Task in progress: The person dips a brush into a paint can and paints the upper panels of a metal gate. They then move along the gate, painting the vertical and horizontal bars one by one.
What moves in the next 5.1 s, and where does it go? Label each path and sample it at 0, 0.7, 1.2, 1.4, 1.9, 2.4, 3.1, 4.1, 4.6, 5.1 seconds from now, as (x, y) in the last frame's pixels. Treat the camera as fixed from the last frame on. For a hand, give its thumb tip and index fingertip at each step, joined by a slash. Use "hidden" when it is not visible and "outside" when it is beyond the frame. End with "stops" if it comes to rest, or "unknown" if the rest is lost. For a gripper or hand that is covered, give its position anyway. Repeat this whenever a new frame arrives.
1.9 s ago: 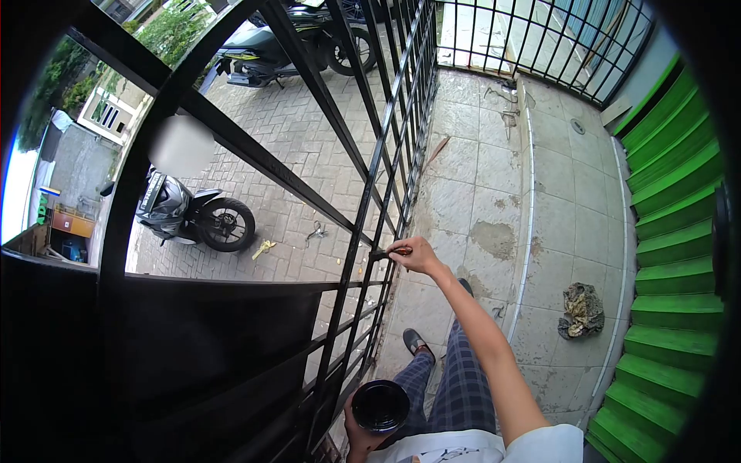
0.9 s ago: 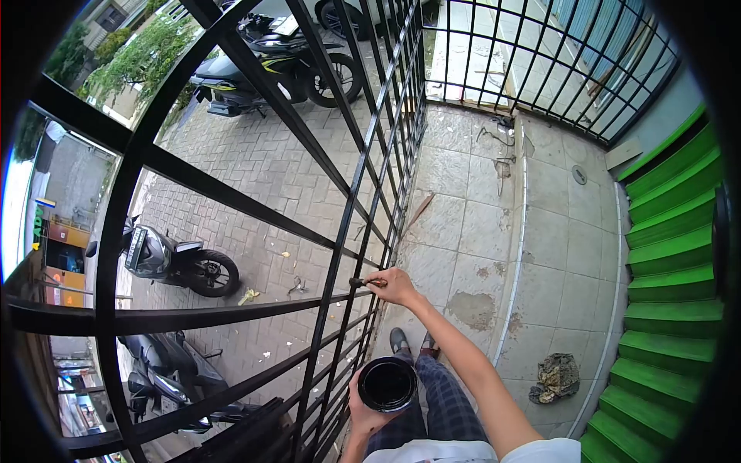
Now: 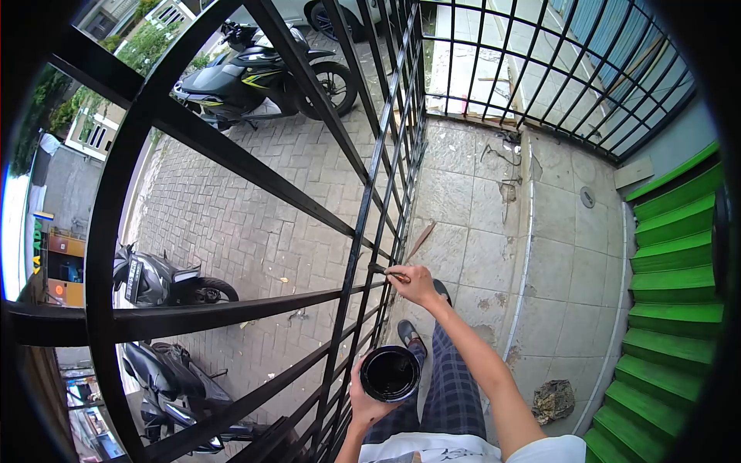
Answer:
can of black paint: (389, 374) (401, 348) (395, 355) (394, 358) (391, 358) (393, 354) (421, 315) (416, 328) (406, 337) (404, 313)
paintbrush with orange handle: (389, 272) (378, 288) (386, 277) (381, 274) (385, 272) (390, 252) (404, 207) (412, 224) (408, 199) (410, 195)
left hand: (413, 396)/(371, 356) (432, 370)/(379, 333) (425, 376)/(374, 340) (422, 380)/(374, 343) (416, 381)/(374, 343) (417, 375)/(374, 337) (446, 336)/(402, 298) (442, 346)/(400, 315) (431, 357)/(385, 323) (431, 332)/(386, 299)
right hand: (387, 281)/(385, 276) (385, 294)/(381, 288) (391, 281)/(388, 277) (386, 286)/(380, 282) (390, 285)/(384, 280) (395, 258)/(389, 253) (404, 217)/(401, 213) (415, 225)/(412, 221) (406, 206)/(404, 203) (407, 193)/(405, 195)

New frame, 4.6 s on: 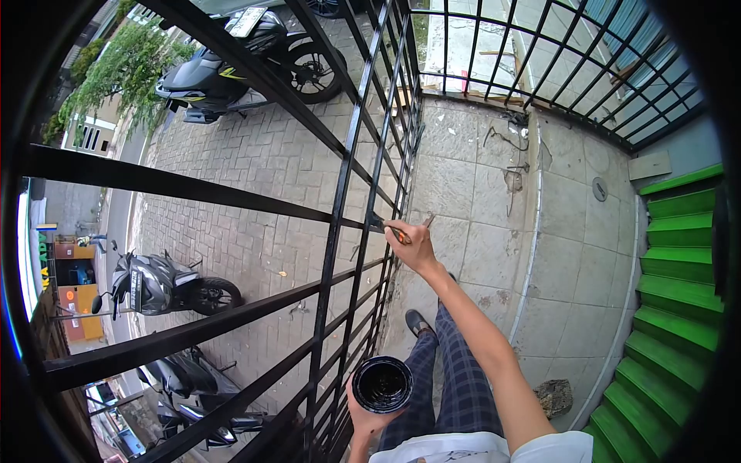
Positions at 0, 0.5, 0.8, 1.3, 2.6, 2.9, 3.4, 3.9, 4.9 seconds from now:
can of black paint: (382, 384) (379, 364) (388, 340) (398, 326) (405, 281) (403, 278) (402, 255) (406, 258) (420, 234)
paintbrush with orange handle: (388, 227) (391, 220) (387, 232) (391, 203) (386, 201) (388, 202) (394, 190) (395, 200) (397, 152)
left hand: (407, 404)/(361, 370) (405, 385)/(361, 349) (419, 361)/(368, 325) (430, 345)/(371, 315) (434, 307)/(385, 266) (432, 304)/(382, 261) (433, 282)/(385, 237) (434, 283)/(386, 240) (447, 259)/(400, 217)
right hand: (385, 236)/(383, 231) (387, 218)/(386, 219) (388, 228)/(387, 228) (390, 203)/(389, 204) (386, 200)/(385, 198) (387, 204)/(387, 203) (394, 192)/(395, 191) (396, 202)/(396, 201) (400, 148)/(403, 147)

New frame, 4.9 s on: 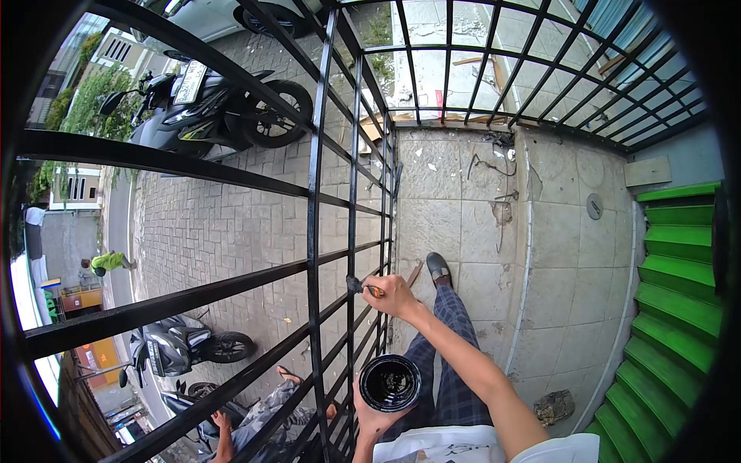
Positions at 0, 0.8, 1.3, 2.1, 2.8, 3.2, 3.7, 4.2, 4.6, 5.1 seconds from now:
can of black paint: (390, 383) (394, 370) hidden hidden hidden hidden hidden hidden hidden (389, 366)
paintbrush with orange handle: (365, 288) (370, 262) (364, 246) (358, 245) (359, 235) (358, 246) (359, 239) (363, 250) (368, 263) (366, 232)
left hand: (414, 403)/(372, 368) (421, 390)/(380, 355) unknown
right hand: (367, 283)/(370, 280) (369, 264)/(370, 260) (365, 252)/(370, 251) (357, 254)/(365, 254) (358, 243)/(363, 243) (357, 250)/(366, 252) (359, 247)/(366, 248) (364, 254)/(368, 253) (368, 266)/(372, 265) (365, 230)/(369, 231)

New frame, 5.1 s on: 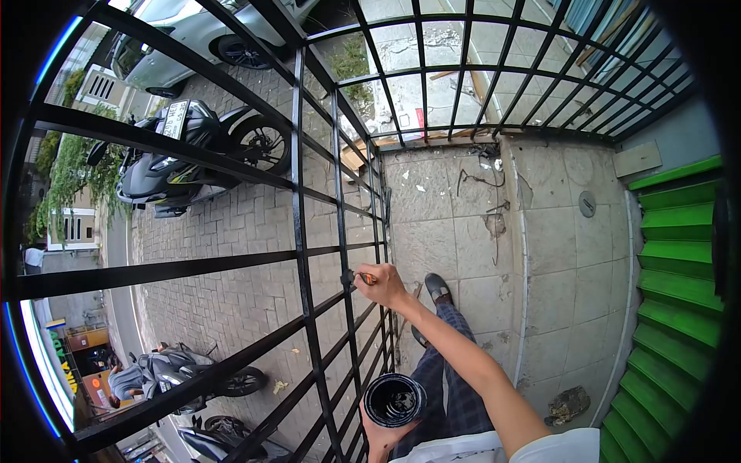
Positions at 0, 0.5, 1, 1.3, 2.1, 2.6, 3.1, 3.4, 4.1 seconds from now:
can of black paint: (394, 400) (394, 393) (396, 382) (397, 369) (413, 343) (412, 287) (412, 246) (407, 230) (407, 226)
paintbrush with orange handle: (358, 278) (357, 266) (358, 240) (354, 204) (352, 188) (351, 153) (353, 127) (351, 110) (354, 116)
left hand: (417, 416)/(387, 388) (420, 409)/(388, 380) (423, 397)/(388, 368) (430, 382)/(389, 354) (447, 358)/(396, 331) (447, 302)/(396, 279) (450, 261)/(399, 236) (445, 244)/(394, 221) (442, 237)/(399, 216)
right hand: (357, 276)/(361, 276) (354, 265)/(359, 265) (358, 238)/(361, 241) (353, 204)/(354, 205) (349, 184)/(350, 183) (351, 149)/(352, 151) (348, 122)/(351, 124) (346, 108)/(349, 110) (351, 114)/(353, 116)

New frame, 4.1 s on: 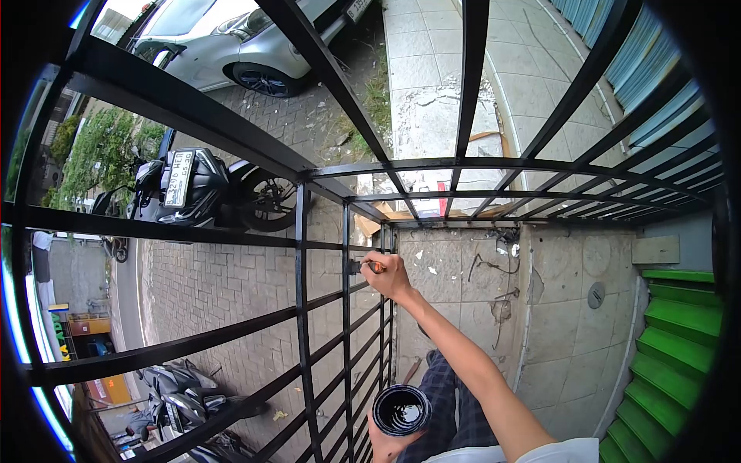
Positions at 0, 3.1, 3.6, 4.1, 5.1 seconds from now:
paintbrush with orange handle: (366, 266) (373, 250) (368, 253) (366, 256) (329, 280)
right hand: (363, 265)/(366, 264) (374, 248)/(366, 247) (370, 251)/(364, 250) (368, 252)/(364, 254) (332, 274)/(328, 270)

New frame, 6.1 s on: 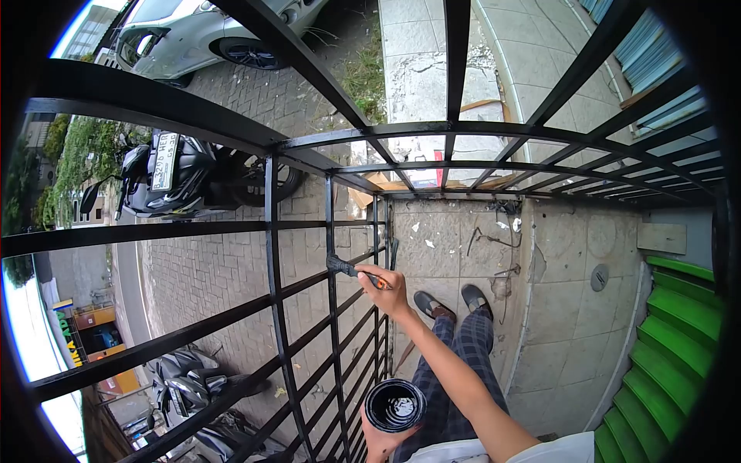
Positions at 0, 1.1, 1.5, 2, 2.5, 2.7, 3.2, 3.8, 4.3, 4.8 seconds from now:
can of black paint: (395, 406) outside outside outside outside outside outside outside outside outside
paintbrush with orange handle: (355, 272) (558, 334) (557, 343) (478, 401) outside outside outside outside outside hidden
left hand: (423, 425)/(382, 393) outside/(430, 462) outside outside outside outside outside outside outside outside
right hand: (361, 273)/(360, 268) (574, 324)/(568, 335) (578, 338)/(572, 340) (495, 399)/(491, 400) outside outside outside outside outside outside

